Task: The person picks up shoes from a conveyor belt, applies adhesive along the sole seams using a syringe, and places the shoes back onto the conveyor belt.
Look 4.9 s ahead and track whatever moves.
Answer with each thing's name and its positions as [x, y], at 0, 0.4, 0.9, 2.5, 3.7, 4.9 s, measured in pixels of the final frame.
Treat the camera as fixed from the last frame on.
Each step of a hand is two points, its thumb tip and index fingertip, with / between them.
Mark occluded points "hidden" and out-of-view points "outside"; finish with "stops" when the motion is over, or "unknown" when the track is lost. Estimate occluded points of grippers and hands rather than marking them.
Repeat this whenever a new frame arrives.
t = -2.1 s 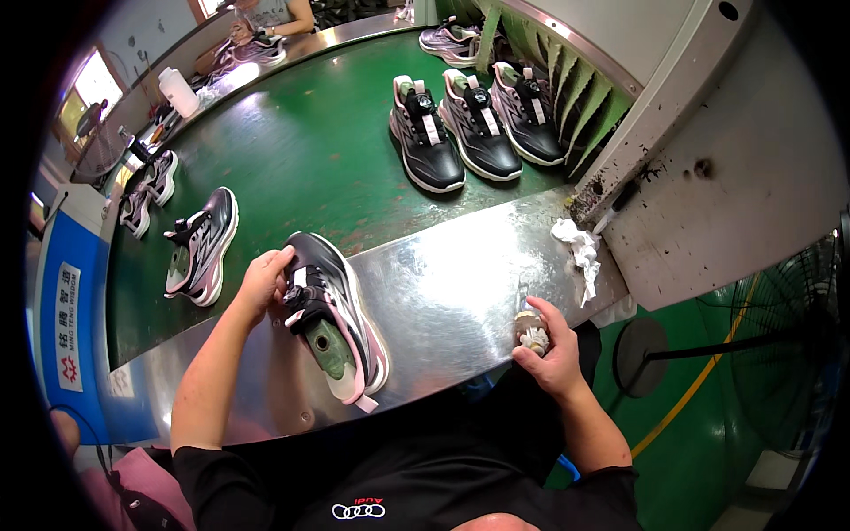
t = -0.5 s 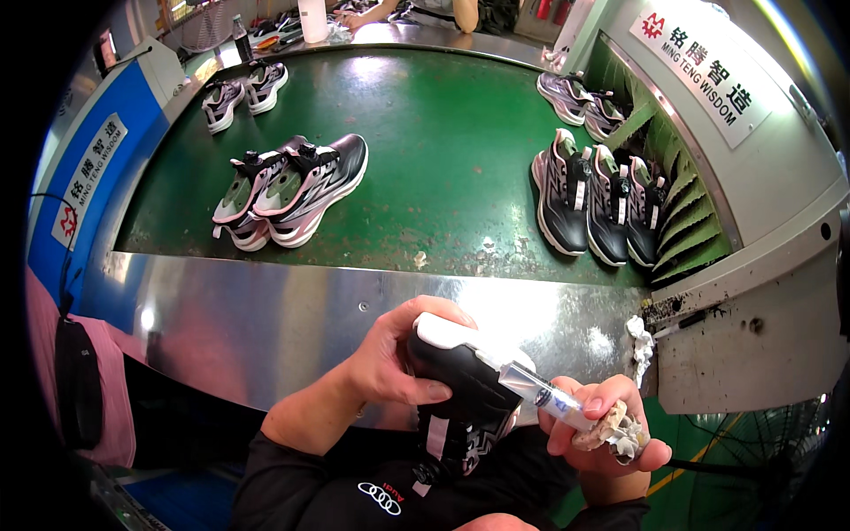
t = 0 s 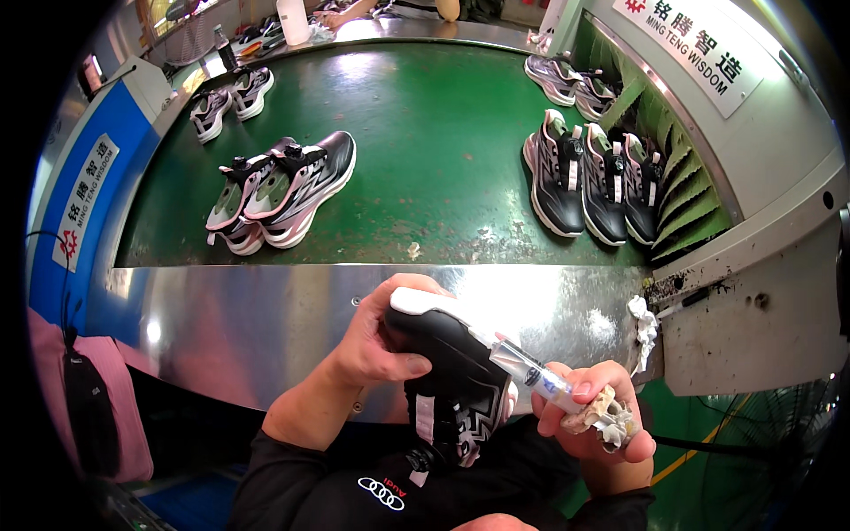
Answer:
adhesive syringe with wrapped plunger: [551, 388] [554, 391] [539, 394] [521, 439] [494, 432] [550, 505]
black and pink sneaker: [452, 372] [445, 358] [444, 340] [415, 343] [403, 379] [472, 384]
left hand: [428, 369]/[437, 293] [410, 349]/[421, 271] [397, 297]/[429, 266] [353, 245]/[379, 243] [294, 415]/[302, 381] [437, 468]/[475, 440]
right hand: [656, 457]/[574, 393] [640, 455]/[569, 399] [594, 467]/[546, 403] [547, 502]/[525, 452] [496, 499]/[495, 443] outside/[548, 521]

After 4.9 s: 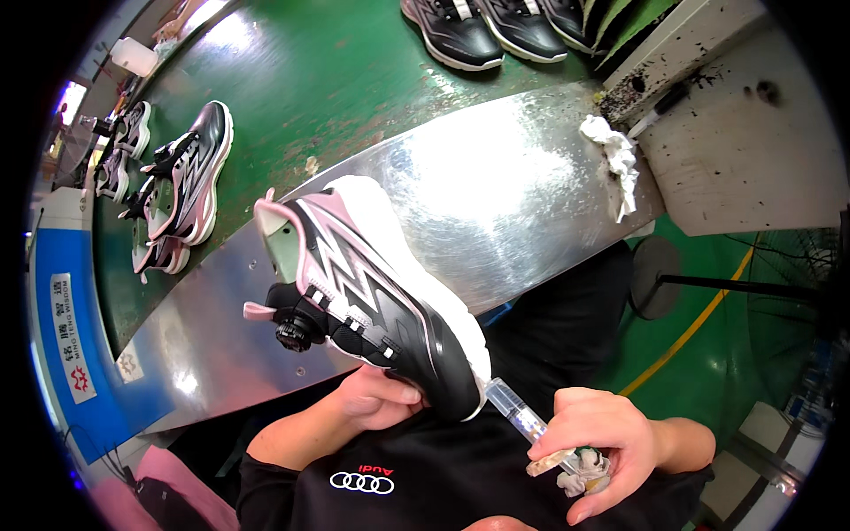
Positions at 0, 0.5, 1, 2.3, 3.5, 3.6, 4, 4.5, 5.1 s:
adhesive syringe with wrapped plunger: [534, 429] [577, 413] [554, 401] [553, 280] [585, 214] [582, 211] [573, 214] [578, 257] [540, 271]
black and pink sneaker: [372, 299] [407, 277] [415, 267] [347, 293] [423, 23] stops
black and pink sneaker: [190, 173] [190, 173] [190, 173] [190, 173] [212, 153] [218, 158] [284, 246] [331, 233] [313, 284]
left hand: [407, 398]/[441, 351] [474, 348]/[487, 275] [480, 325]/[497, 286] [339, 396]/[360, 327] [214, 187]/[202, 173] [210, 193]/[208, 182] [308, 350]/[243, 287] [285, 159]/[286, 170] [287, 267]/[271, 180]
right hand: [558, 522]/[529, 456] [565, 516]/[568, 448] [523, 475]/[536, 432] [524, 358]/[544, 293] [601, 248]/[602, 246] [595, 246]/[598, 243] [585, 248]/[579, 236] [578, 327]/[570, 258] [684, 398]/[565, 281]

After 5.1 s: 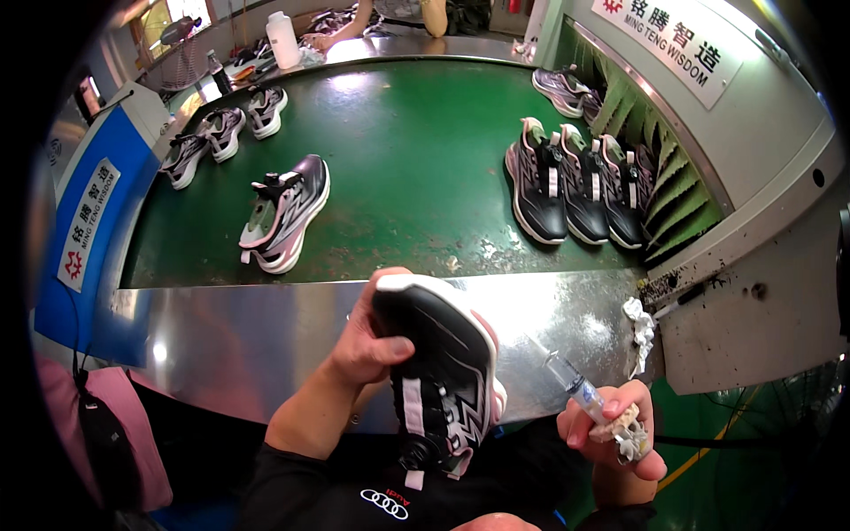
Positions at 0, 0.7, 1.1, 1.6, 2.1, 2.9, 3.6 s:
adhesive syringe with wrapped plunger: [591, 401] [545, 409] [541, 400] [542, 397] [526, 401] [515, 450] [513, 449]
black and pink sneaker: [438, 372] [424, 401] [417, 389] [425, 363] [452, 333] [448, 337] [434, 353]
left hand: [409, 350]/[412, 275] [426, 408]/[429, 319] [416, 398]/[423, 306] [397, 364]/[405, 278] [374, 310]/[402, 270] [348, 271]/[391, 258] [338, 266]/[365, 259]
right hand: [662, 481]/[606, 407] [682, 453]/[569, 414] [675, 455]/[565, 407] [628, 464]/[553, 401] [589, 468]/[531, 408] [563, 511]/[523, 461] [546, 511]/[517, 463]

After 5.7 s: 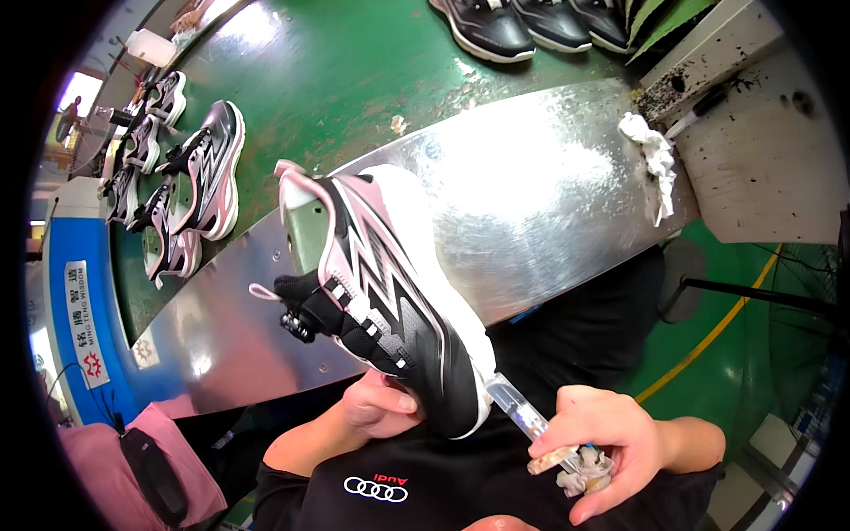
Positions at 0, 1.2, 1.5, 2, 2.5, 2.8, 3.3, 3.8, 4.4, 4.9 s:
adhesive syringe with wrapped plunger: [537, 429] [580, 402] [571, 396] [563, 386] [581, 238] [563, 216] [552, 219] [554, 220] [571, 227] [602, 239]
black and pink sneaker: [382, 299] [435, 250] [434, 244] [433, 235] [370, 287] [383, 137] [444, 12] stops
black and pink sneaker: [206, 170] [206, 170] [206, 170] [206, 170] [206, 170] [206, 170] [206, 170] [223, 155] [356, 239] [360, 226]
left hand: [403, 407]/[442, 349] [511, 315]/[531, 283] [511, 309]/[538, 274] [507, 302]/[536, 269] [374, 392]/[400, 328] [371, 217]/[392, 175] [217, 209]/[246, 208] [178, 221]/[193, 223] [372, 335]/[376, 356] [276, 162]/[285, 179]
right hand: [566, 519]/[535, 446] [543, 476]/[557, 437] [537, 447]/[546, 423] [533, 436]/[539, 416] [541, 298]/[571, 242] [526, 272]/[552, 217] [520, 274]/[544, 221] [517, 274]/[543, 221] [537, 284]/[563, 225] [580, 274]/[594, 221]

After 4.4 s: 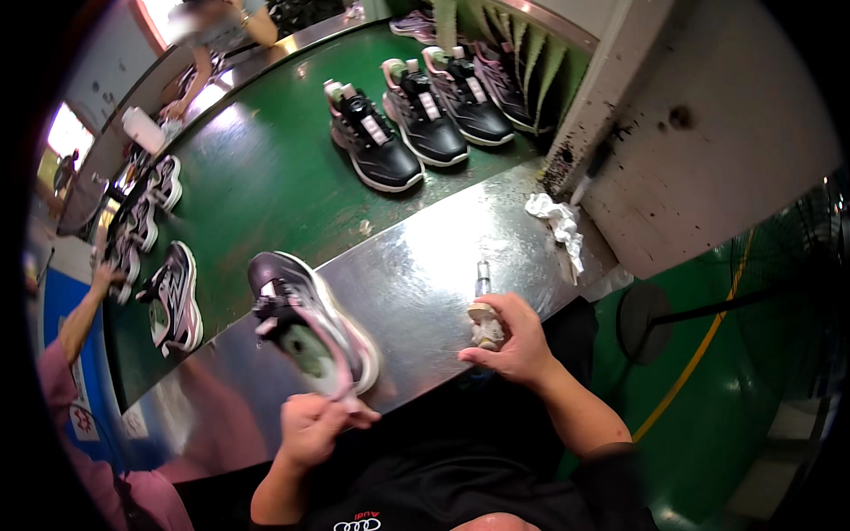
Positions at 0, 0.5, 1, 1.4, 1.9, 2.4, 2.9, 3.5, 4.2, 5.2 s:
adhesive syringe with wrapped plunger: [485, 305] [513, 311] [499, 314] [405, 339] [359, 370] [350, 366] [385, 354] [408, 370] [435, 422] [434, 413]
black and pink sneaker: [312, 329] [324, 322] [336, 316] [305, 363] [292, 385] [295, 383] [293, 367] [299, 349] [312, 350] [309, 382]
left hand: [331, 402]/[338, 421] [255, 268]/[262, 282] [299, 268]/[287, 243] [294, 350]/[276, 286] [309, 390]/[278, 315] [306, 385]/[280, 312] [285, 363]/[268, 292] [255, 328]/[283, 279] [242, 301]/[275, 276] [221, 349]/[236, 335]
right hand: [462, 356]/[478, 305] [496, 343]/[507, 297] [516, 375]/[504, 300] [546, 389]/[419, 337] [512, 408]/[373, 370] [485, 413]/[370, 369] [519, 411]/[396, 356] [493, 425]/[420, 377] [498, 480]/[441, 434] [473, 474]/[436, 426]

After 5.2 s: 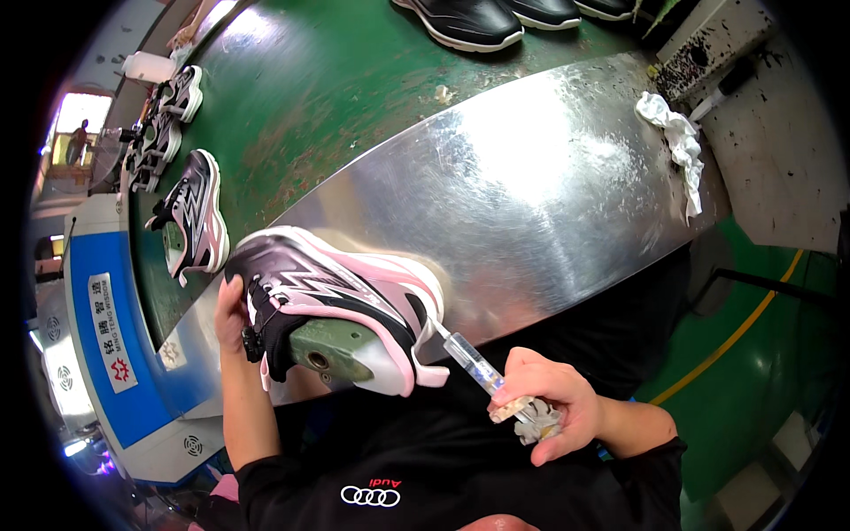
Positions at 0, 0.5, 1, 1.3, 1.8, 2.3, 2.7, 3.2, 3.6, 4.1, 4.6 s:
adhesive syringe with wrapped plunger: [493, 381] [465, 382] [464, 391] [464, 394] [490, 457] [580, 489] [597, 470] [571, 442] [560, 436] [598, 445] [576, 199]
black and pink sneaker: [339, 308] [341, 333] [354, 347] [368, 331] [368, 316] [406, 296] [418, 289] [420, 268] [410, 264] [394, 258] [350, 269]
left hand: [232, 280]/[252, 257] [262, 375]/[265, 360] [306, 426]/[313, 376] [341, 440]/[355, 372] [373, 432]/[408, 369] [461, 400]/[499, 356] [492, 371]/[518, 328] [500, 346]/[524, 305] [489, 348]/[530, 299] [479, 349]/[521, 302] [343, 364]/[372, 284]
right hand: [527, 469]/[493, 402] [490, 472]/[465, 402] [484, 476]/[464, 414] [480, 485]/[462, 422] outside/[483, 482] outside/[562, 524] outside/[574, 510] [531, 500]/[542, 476] [526, 473]/[529, 462] [529, 486]/[555, 482] [539, 257]/[568, 202]

